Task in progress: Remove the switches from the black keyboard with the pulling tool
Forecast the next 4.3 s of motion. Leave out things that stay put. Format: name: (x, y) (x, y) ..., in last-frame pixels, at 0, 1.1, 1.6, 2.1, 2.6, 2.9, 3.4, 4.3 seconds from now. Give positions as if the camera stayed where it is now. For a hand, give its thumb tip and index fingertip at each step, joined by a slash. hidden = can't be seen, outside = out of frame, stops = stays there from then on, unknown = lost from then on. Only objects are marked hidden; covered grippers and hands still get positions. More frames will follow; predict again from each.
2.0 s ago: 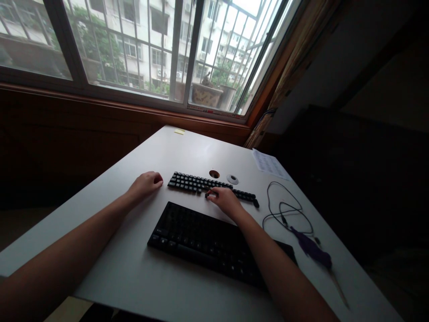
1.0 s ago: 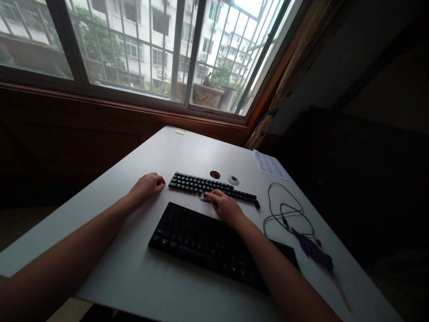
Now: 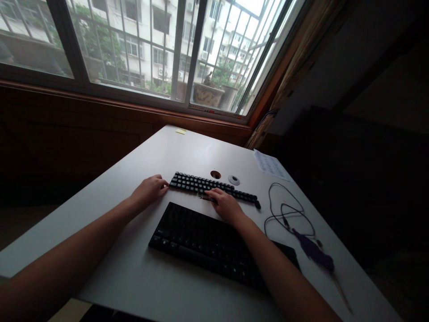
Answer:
wire keycap puller with black handle: (211, 199) (211, 200) (211, 200) (213, 198) (245, 196) (257, 211) (256, 224) (250, 226)
left hand: (168, 187)/(169, 188) (168, 187)/(169, 187) (167, 187)/(169, 187) (168, 187)/(169, 187) (166, 184)/(165, 184) (170, 183)/(169, 184) (179, 193)/(178, 195) (183, 203)/(185, 205)
right hand: (212, 201)/(204, 192) (213, 202)/(204, 192) (212, 201)/(204, 191) (213, 200)/(204, 190) (237, 193)/(229, 194) (252, 205)/(243, 217) (247, 216)/(246, 224) (248, 219)/(243, 228)

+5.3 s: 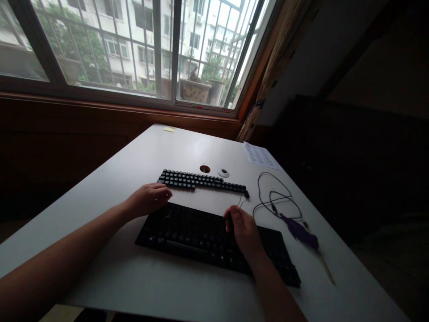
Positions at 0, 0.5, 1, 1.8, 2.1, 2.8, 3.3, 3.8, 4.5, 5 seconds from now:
wire keycap puller with black handle: (232, 216) (229, 216) (218, 224) (213, 226) (214, 227) (214, 229) (216, 230) (225, 221) (218, 222) (215, 228)
black keycap: hidden hidden hidden hidden hidden hidden hidden (209, 228) (198, 224) (194, 227)
left hand: (168, 198)/(171, 199) (168, 198)/(170, 200) (169, 199)/(169, 200) (169, 199)/(170, 201) (169, 199)/(170, 201) (169, 200)/(169, 202) (169, 200)/(169, 201) (170, 199)/(171, 201) (192, 223)/(196, 216) (192, 226)/(197, 216)
right hand: (232, 208)/(227, 221) (227, 211)/(222, 218) (211, 222)/(211, 227) (204, 227)/(206, 232) (206, 225)/(206, 232) (204, 225)/(209, 237) (205, 225)/(209, 238) (211, 216)/(211, 227) (203, 223)/(204, 224) (199, 229)/(199, 228)

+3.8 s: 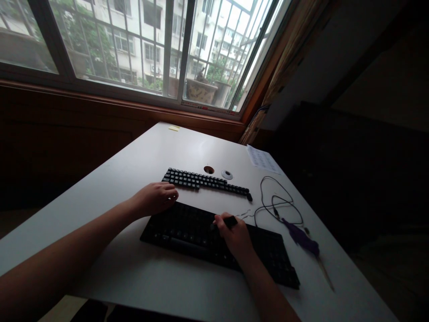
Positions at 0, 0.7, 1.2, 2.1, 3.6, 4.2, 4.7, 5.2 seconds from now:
wire keycap puller with black handle: (230, 222) (223, 223) (220, 229) (220, 233) (237, 221) (220, 234) (220, 233) (222, 194)
black keycap: (213, 228) (203, 224) (200, 226) (199, 229) (196, 212) (203, 222) (203, 220) (212, 194)
left hand: (175, 198)/(176, 200) (199, 223)/(202, 216) (199, 226)/(203, 216) (197, 229)/(204, 214) (195, 208)/(194, 208) (201, 220)/(200, 221) (199, 215)/(201, 217) (162, 171)/(163, 175)
right hand: (217, 217)/(215, 227) (209, 223)/(209, 224) (205, 229)/(204, 227) (202, 235)/(200, 230) (228, 214)/(220, 214) (207, 230)/(205, 219) (209, 230)/(206, 222) (214, 197)/(214, 193)

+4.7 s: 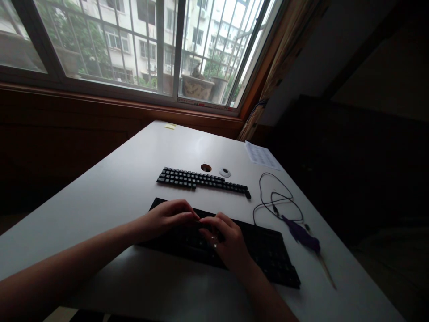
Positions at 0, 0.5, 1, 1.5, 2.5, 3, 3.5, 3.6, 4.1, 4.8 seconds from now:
wire keycap puller with black handle: (216, 234) (219, 193) (208, 189) (209, 194) (206, 194) (205, 195) (205, 195) (206, 194) (231, 194) (225, 224)
black keycap: (198, 222) (209, 193) (202, 190) (199, 189) stops
left hand: (193, 216)/(196, 218) (156, 171)/(157, 175) (154, 176)/(153, 176) (153, 177)/(153, 178) (156, 184)/(154, 178) stops
right hand: (205, 231)/(201, 223) (211, 196)/(211, 192) (203, 192)/(203, 189) (208, 194)/(201, 189) (208, 196)/(198, 186) (207, 196)/(197, 186) (207, 196)/(197, 186) (208, 195)/(198, 185) (222, 192)/(215, 195) (213, 222)/(218, 228)

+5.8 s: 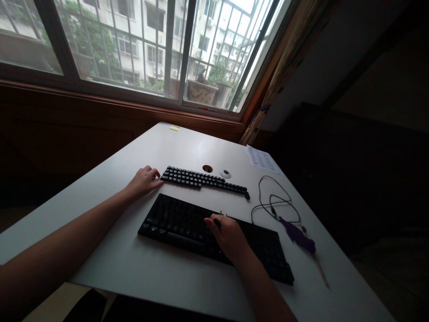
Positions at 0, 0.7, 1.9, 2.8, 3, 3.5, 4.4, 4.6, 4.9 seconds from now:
wire keycap puller with black handle: (217, 223) (213, 224) (214, 226) (221, 226) (230, 219) (232, 215) (207, 204) stops
black keycap: hidden hidden hidden hidden (217, 228) (217, 222) (188, 209) stops
left hand: (163, 182)/(159, 179) (163, 181)/(160, 178) (162, 182)/(160, 178) (162, 182)/(159, 178) (162, 182)/(160, 178) (164, 174)/(162, 174) (187, 205)/(191, 198) stops
right hand: (207, 220)/(212, 231) (203, 222)/(210, 232) (204, 232)/(211, 234) (210, 224)/(214, 232) (217, 218)/(220, 229) (218, 214)/(220, 222) (193, 205)/(192, 207) stops

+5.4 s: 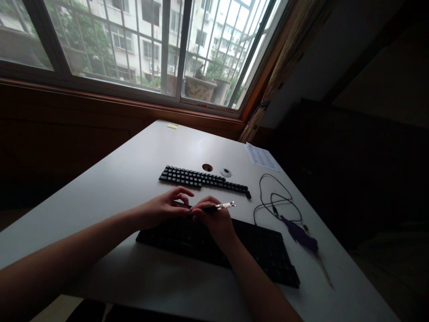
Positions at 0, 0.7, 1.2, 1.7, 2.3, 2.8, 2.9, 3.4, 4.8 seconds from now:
wire keycap puller with black handle: (210, 208) (220, 203) (215, 210) (206, 220) (220, 193) (213, 189) (213, 189) (213, 197) (213, 192)
black keycap: (188, 209) (188, 207) (189, 207) (189, 212) (210, 193) (206, 189) (206, 189) (206, 190) (203, 185)
left hand: (189, 212)/(193, 197) (186, 207)/(188, 193) (186, 206)/(189, 194) (187, 210)/(191, 195) (164, 173)/(166, 173) (155, 169)/(156, 169) (156, 170)/(156, 169) (155, 172)/(155, 171) (159, 177)/(158, 174)
right hand: (195, 212)/(194, 212) (207, 201)/(205, 205) (204, 207)/(198, 204) (191, 217)/(190, 210) (210, 196)/(209, 193) (207, 193)/(205, 189) (207, 192)/(205, 187) (216, 199)/(206, 190) (214, 194)/(204, 184)

